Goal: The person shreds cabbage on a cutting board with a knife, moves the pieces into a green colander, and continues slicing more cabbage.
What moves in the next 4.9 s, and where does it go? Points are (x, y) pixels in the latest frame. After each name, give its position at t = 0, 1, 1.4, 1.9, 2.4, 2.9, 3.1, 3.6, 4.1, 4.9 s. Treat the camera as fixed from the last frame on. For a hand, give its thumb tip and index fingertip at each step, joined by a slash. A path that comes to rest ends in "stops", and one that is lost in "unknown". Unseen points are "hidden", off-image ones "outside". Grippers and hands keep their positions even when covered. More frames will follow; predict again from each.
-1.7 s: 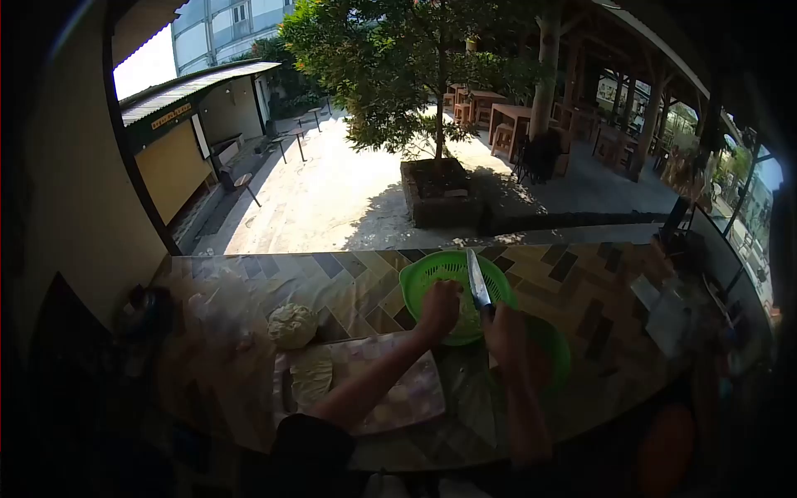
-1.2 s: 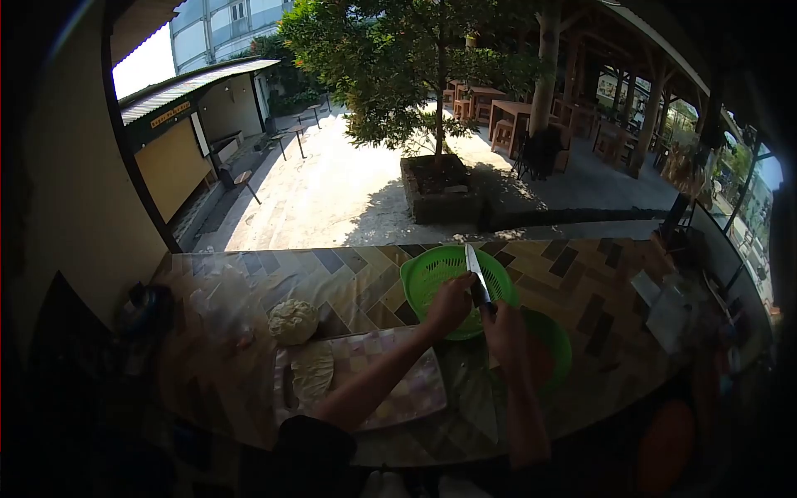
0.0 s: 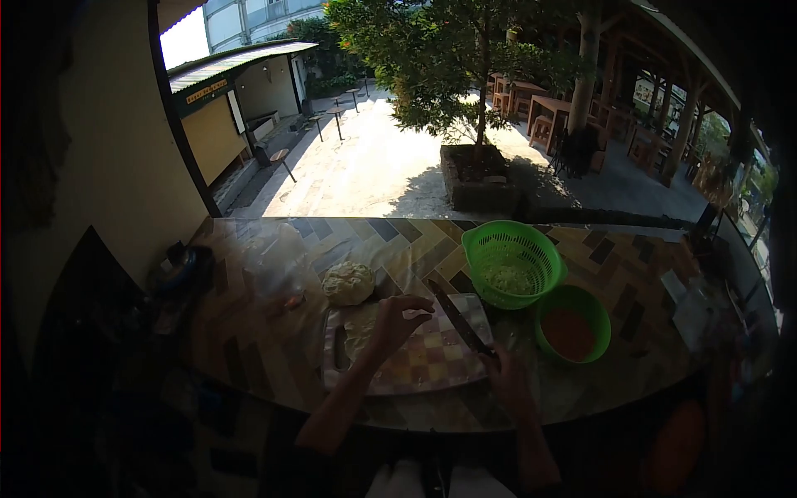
kitchen knife with black handle: (462, 324) (463, 337) (468, 357) (475, 362) (477, 367) (468, 366) (473, 349) (446, 364) (446, 377) (531, 263)
left hand: (428, 319)/(431, 309) (396, 326)/(401, 312) (408, 351)/(416, 344) (423, 371)/(430, 359) (421, 381)/(417, 369) (413, 359)/(415, 351) (405, 366)/(408, 358) (414, 368)/(417, 361) (421, 368)/(423, 357) (501, 253)/(512, 234)
right hand: (482, 357)/(486, 350) (494, 356)/(496, 347) (504, 376)/(509, 366) (501, 387)/(509, 377) (505, 390)/(511, 378) (494, 386)/(500, 378) (493, 380)/(502, 377) (470, 391)/(476, 393) (460, 396)/(466, 397) (545, 296)/(548, 299)

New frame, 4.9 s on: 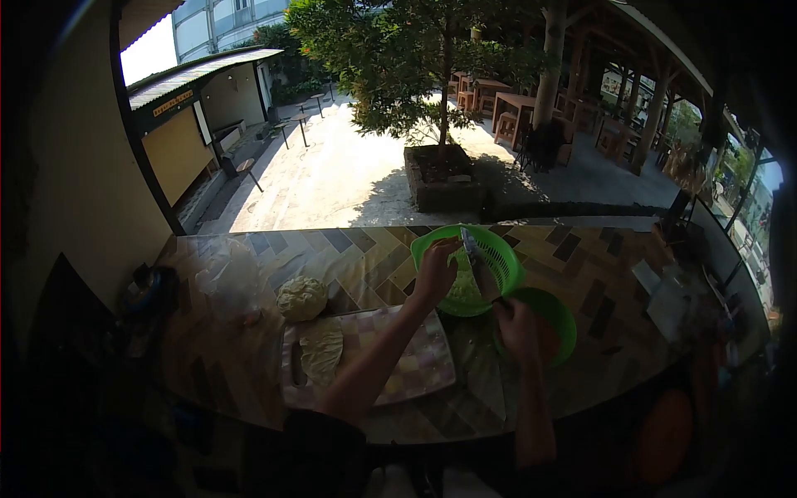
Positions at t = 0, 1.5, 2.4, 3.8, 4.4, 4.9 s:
kitchen knife with black handle: (481, 270) (425, 318) (410, 349) (416, 345) (409, 356) (407, 348)
pale cabbage leaf: (320, 352) (318, 354) (373, 360) (360, 371) stops
left hand: (450, 261)/(461, 240) (340, 353)/(327, 336) (357, 365)/(355, 350) (349, 331)/(353, 327) (391, 345)/(397, 339) (395, 345)/(397, 342)
right hand: (497, 303)/(502, 306) (442, 356)/(445, 359) (425, 387)/(430, 380) (433, 386)/(440, 372) (425, 395)/(433, 380) (424, 382)/(425, 376)

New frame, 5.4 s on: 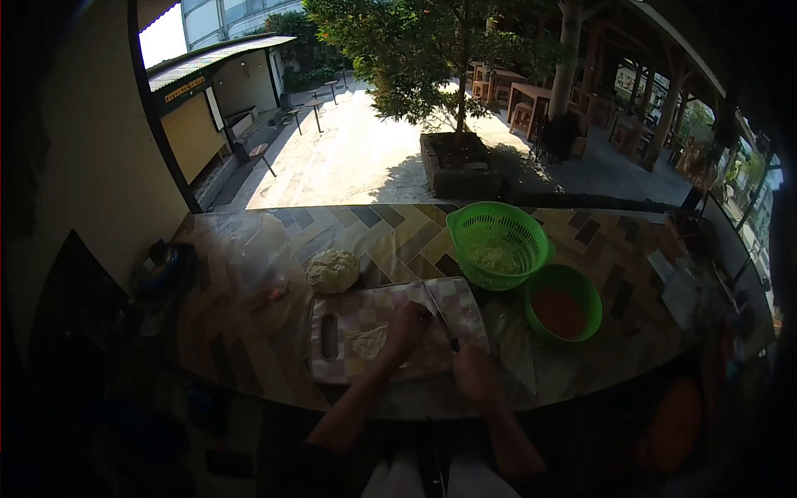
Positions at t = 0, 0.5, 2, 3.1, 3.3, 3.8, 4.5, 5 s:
kitchen knife with black handle: (441, 319) (440, 322) (467, 302) (456, 315) (446, 319) (444, 329) (439, 339) (438, 344)
left hand: (428, 319)/(428, 315) (427, 318)/(423, 309) (442, 305)/(448, 303) (412, 346)/(416, 325) (410, 341)/(409, 321) (419, 340)/(421, 316) (423, 336)/(424, 325) (423, 332)/(422, 318)
right hand: (456, 356)/(457, 349) (450, 359)/(455, 351) (478, 344)/(478, 341) (467, 356)/(468, 346) (462, 364)/(464, 353) (458, 369)/(463, 362) (453, 380)/(462, 375) (450, 384)/(461, 383)

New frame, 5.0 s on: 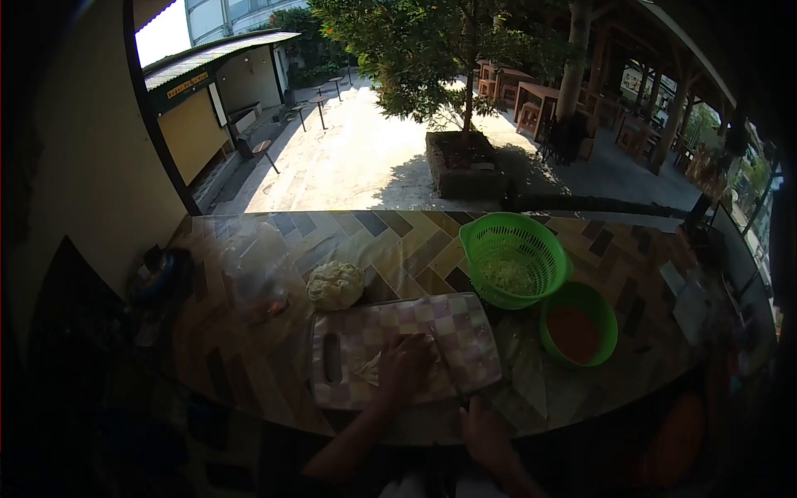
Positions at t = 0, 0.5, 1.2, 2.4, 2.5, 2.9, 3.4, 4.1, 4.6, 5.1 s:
kitchen knife with black handle: (448, 369) (442, 346) (443, 365) (436, 350) (442, 347) (436, 354) (439, 348) (429, 350) (432, 355) (427, 344)
right hand: (460, 412)/(471, 409) (450, 382)/(459, 378) (448, 401)/(458, 396) (442, 386)/(450, 380) (447, 385)/(457, 381) (442, 393)/(452, 390) (443, 386)/(453, 381) (438, 389)/(446, 381) (437, 393)/(449, 386) (435, 387)/(442, 379)

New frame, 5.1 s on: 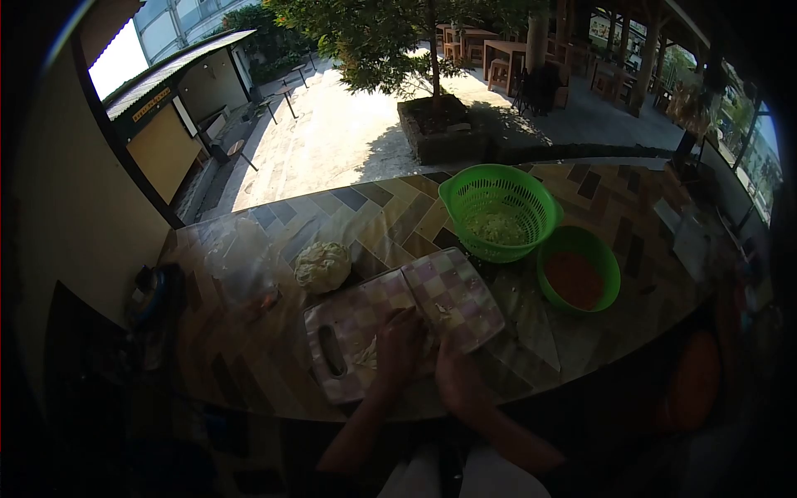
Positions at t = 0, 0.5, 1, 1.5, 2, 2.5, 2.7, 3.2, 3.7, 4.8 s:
kitchen knife with black handle: (423, 311) (429, 323) (424, 315) (428, 324) (421, 316) (431, 325) (432, 326) (435, 333) (433, 332) (428, 325)
right hand: (439, 355)/(445, 345) (442, 360)/(451, 349) (443, 355)/(447, 345) (442, 363)/(454, 351) (442, 357)/(447, 344) (443, 362)/(451, 347) (451, 368)/(458, 349) (457, 378)/(464, 370) (450, 372)/(460, 366) (443, 363)/(452, 355)

